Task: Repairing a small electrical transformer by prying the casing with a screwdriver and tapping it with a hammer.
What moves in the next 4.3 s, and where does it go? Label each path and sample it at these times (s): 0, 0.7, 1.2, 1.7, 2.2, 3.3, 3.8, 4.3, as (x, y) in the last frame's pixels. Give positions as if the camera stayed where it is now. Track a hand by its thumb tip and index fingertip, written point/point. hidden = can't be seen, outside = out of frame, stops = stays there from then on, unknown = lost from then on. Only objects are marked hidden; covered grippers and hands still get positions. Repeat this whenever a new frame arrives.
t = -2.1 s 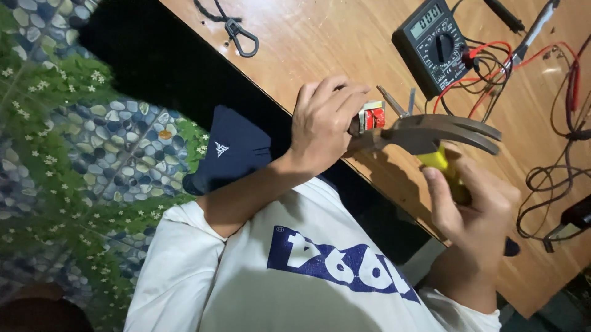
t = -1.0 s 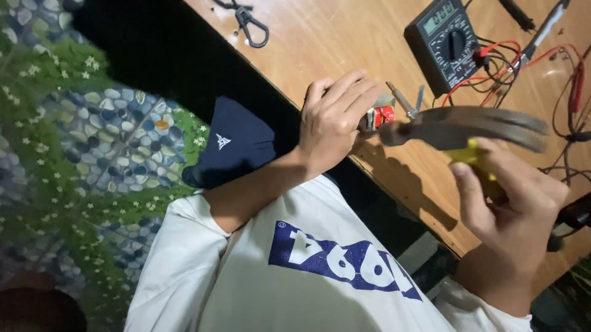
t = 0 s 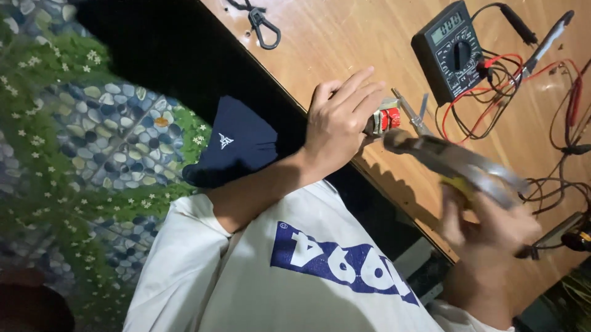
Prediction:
claw hammer with yellow and black handle: (454, 172) (447, 162) (453, 162) (434, 164) (440, 156) (457, 168) (443, 163) (446, 159)
small transformer with red coil: (387, 118) (390, 116) (389, 116) (390, 116) (391, 112) (374, 112) (388, 103) (386, 102)
left hand: (372, 107)/(384, 90) (375, 102)/(387, 89) (375, 105)/(387, 88) (375, 105)/(389, 88) (383, 104)/(398, 63) (358, 126)/(365, 92) (380, 116)/(386, 85) (380, 108)/(387, 84)
right hand: (454, 185)/(462, 174) (446, 181)/(446, 172) (454, 181)/(460, 169) (435, 180)/(442, 169) (441, 174)/(446, 163) (452, 184)/(465, 172) (439, 175)/(448, 166) (449, 173)/(453, 160)

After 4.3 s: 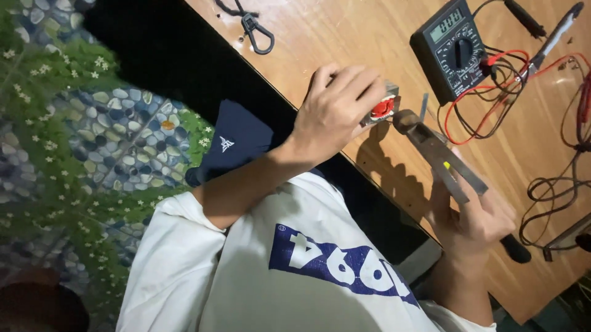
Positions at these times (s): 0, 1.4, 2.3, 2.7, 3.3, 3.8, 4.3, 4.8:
claw hammer with yellow and black handle: (444, 161) (477, 142) (469, 136) (466, 146) (467, 136) (445, 121) (441, 121) (467, 131)
small transformer with red coil: (382, 105) (379, 104) (372, 103) stops
left hand: (377, 111)/(382, 87) (377, 124)/(379, 85) (371, 113)/(363, 86) (367, 107)/(361, 86) (361, 111)/(365, 77) stops
right hand: (448, 175)/(451, 163) (469, 156)/(486, 139) (458, 153)/(468, 143) (453, 158)/(465, 151) (457, 150)/(466, 140) (439, 140)/(446, 129) (438, 145)/(444, 137) (460, 152)/(472, 130)

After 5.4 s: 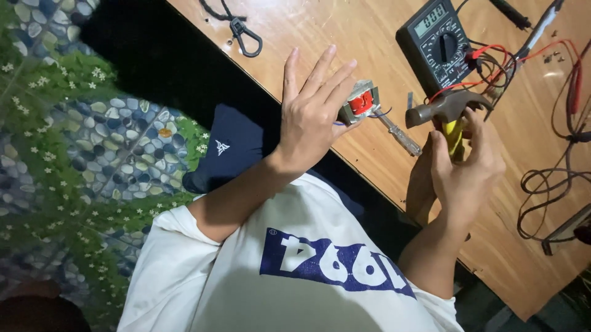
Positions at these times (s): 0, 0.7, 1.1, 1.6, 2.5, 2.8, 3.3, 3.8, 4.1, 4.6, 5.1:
claw hammer with yellow and black handle: (451, 122) (425, 140) (390, 107) (393, 106) (377, 138) (385, 121) (398, 139) (379, 94) (402, 100) (396, 151) (390, 166)
small transformer with red coil: (360, 102) (361, 101) (356, 107) (360, 109) (368, 102) (370, 97) (372, 103) (374, 106) stops
left hand: (357, 115)/(357, 81) (357, 110)/(353, 79) (361, 108)/(352, 69) (342, 91)/(355, 76) (365, 105)/(364, 81) (363, 101)/(366, 84) (357, 96)/(367, 80) (360, 100)/(374, 95) (358, 99)/(373, 96) (361, 96)/(376, 87) (355, 114)/(374, 82)
right hand: (440, 135)/(469, 110) (424, 159)/(419, 141) (396, 131)/(389, 114) (397, 127)/(387, 115) (393, 152)/(374, 126) (394, 140)/(400, 145) (407, 148)/(401, 123) (405, 113)/(397, 99) (421, 115)/(411, 102) (422, 153)/(385, 128) (412, 166)/(383, 150)

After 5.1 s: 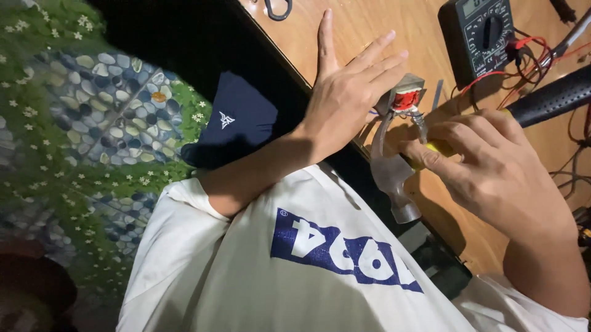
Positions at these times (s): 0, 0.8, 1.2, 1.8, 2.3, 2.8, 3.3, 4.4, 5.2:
claw hammer with yellow and black handle: (416, 159) (406, 160) (404, 160) (516, 121) (502, 75) (468, 52) (470, 55) (460, 101) (453, 112)
small transformer with red coil: (404, 97) (403, 94) (402, 88) (398, 88) (399, 95) (408, 106) (406, 108) (412, 111) (408, 114)
left hand: (381, 100)/(409, 66) (386, 81)/(405, 61) (384, 100)/(402, 55) (399, 106)/(398, 54) (392, 116)/(397, 66) (388, 123)/(385, 87) (400, 126)/(398, 71) (398, 99)/(398, 96) (400, 97)/(407, 79)
right hand: (439, 160)/(411, 141) (421, 145)/(399, 131) (389, 150)/(394, 139) (485, 125)/(492, 122) (462, 91)/(486, 80) (419, 83)/(439, 54) (445, 78)/(451, 54) (443, 117)/(451, 99) (445, 122)/(453, 118)

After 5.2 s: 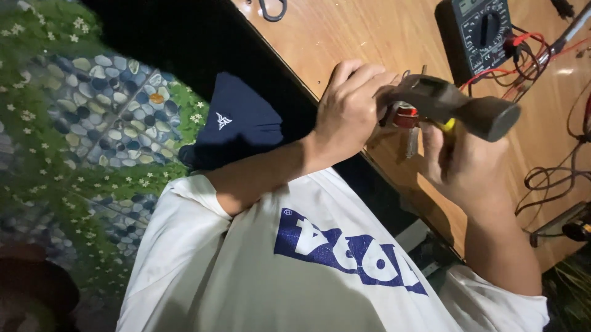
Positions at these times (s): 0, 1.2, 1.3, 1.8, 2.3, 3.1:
claw hammer with yellow and black handle: (447, 111) (494, 107) (490, 108) (491, 110) (483, 123) (486, 127)
left hand: (394, 97)/(400, 79) (397, 105)/(414, 73) (399, 120)/(411, 72) (396, 118)/(411, 73) (390, 103)/(412, 74) (393, 103)/(415, 76)
right hand: (439, 121)/(447, 116) (480, 125)/(481, 104) (475, 123)/(471, 107) (475, 124)/(472, 112) (469, 128)/(466, 124) (475, 129)/(475, 121)

